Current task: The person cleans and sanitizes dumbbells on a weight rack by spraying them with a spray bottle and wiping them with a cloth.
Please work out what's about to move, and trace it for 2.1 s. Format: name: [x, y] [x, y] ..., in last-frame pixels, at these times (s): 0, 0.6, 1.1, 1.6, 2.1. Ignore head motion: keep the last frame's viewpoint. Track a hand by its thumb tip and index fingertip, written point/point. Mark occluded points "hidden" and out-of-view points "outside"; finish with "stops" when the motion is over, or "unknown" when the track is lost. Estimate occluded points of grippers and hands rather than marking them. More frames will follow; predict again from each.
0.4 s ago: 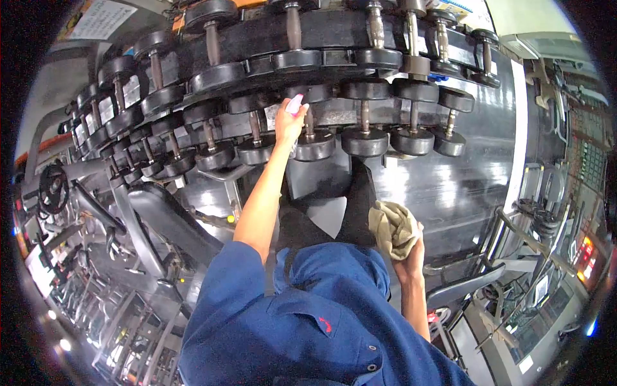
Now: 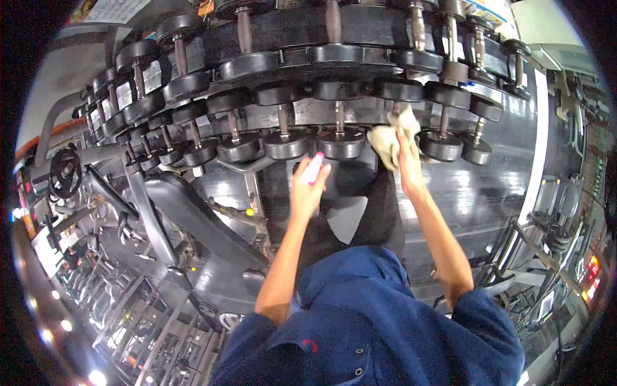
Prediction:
pink and white spray bottle: [312, 171] [278, 206] [276, 206] [292, 204] [293, 197]
beige cleaning cloth: [391, 138] [329, 85] [323, 89] [371, 86] [360, 101]
left hand: [328, 167]/[321, 167] [289, 196]/[286, 199] [288, 197]/[284, 201] [304, 196]/[299, 199] [306, 189]/[302, 191]
right hand: [401, 134]/[396, 131] [326, 98]/[331, 76] [311, 102]/[309, 91] [371, 102]/[368, 87] [362, 72]/[362, 72]

